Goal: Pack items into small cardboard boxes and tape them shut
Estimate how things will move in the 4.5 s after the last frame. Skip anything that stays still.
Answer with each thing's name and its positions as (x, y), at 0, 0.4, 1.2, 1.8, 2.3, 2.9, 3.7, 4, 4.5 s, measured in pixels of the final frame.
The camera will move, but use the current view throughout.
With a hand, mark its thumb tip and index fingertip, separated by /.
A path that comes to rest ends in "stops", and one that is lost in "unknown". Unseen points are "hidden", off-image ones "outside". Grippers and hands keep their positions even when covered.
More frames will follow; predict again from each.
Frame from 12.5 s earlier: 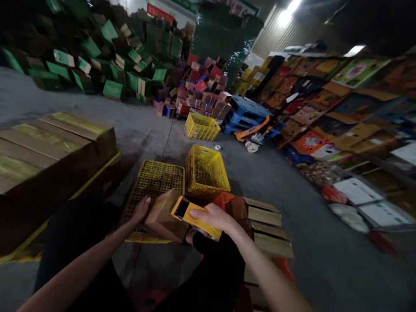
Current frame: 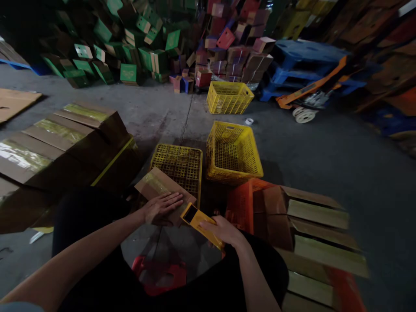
small brown cardboard box: (164, 197) (164, 198) (164, 198) (164, 198) (164, 200) (167, 197) (165, 210) (144, 218) (145, 217)
yellow tape dispenser: (203, 226) (202, 227) (204, 232) (208, 237) (207, 235) (207, 230) (187, 221) (186, 220) (185, 219)
left hand: (172, 226)/(182, 200) (180, 232)/(189, 206) (182, 236)/(190, 207) (185, 231)/(191, 206) (181, 232)/(186, 203) (147, 179)/(144, 186) (149, 185)/(157, 177) (151, 207)/(155, 186) (154, 205)/(158, 189)
right hand: (200, 222)/(203, 232) (199, 224)/(202, 234) (200, 230)/(205, 239) (206, 234)/(208, 241) (203, 230)/(206, 240) (202, 225)/(206, 234) (184, 213)/(192, 227) unknown

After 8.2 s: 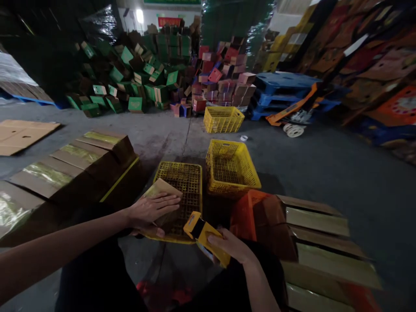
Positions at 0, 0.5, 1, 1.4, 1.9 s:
small brown cardboard box: (159, 205) (162, 208) (162, 216) (161, 222) (160, 223)
yellow tape dispenser: (207, 238) (194, 231) (193, 235) (166, 216) (163, 217)
left hand: (164, 235)/(180, 204) (159, 190)/(154, 174) (149, 193)/(158, 207) (140, 192)/(148, 199) (151, 225)/(150, 200)
right hand: (207, 236)/(205, 240) (191, 226)/(193, 234) (189, 228)/(191, 233) (162, 210)/(166, 220) (156, 209)/(163, 220)

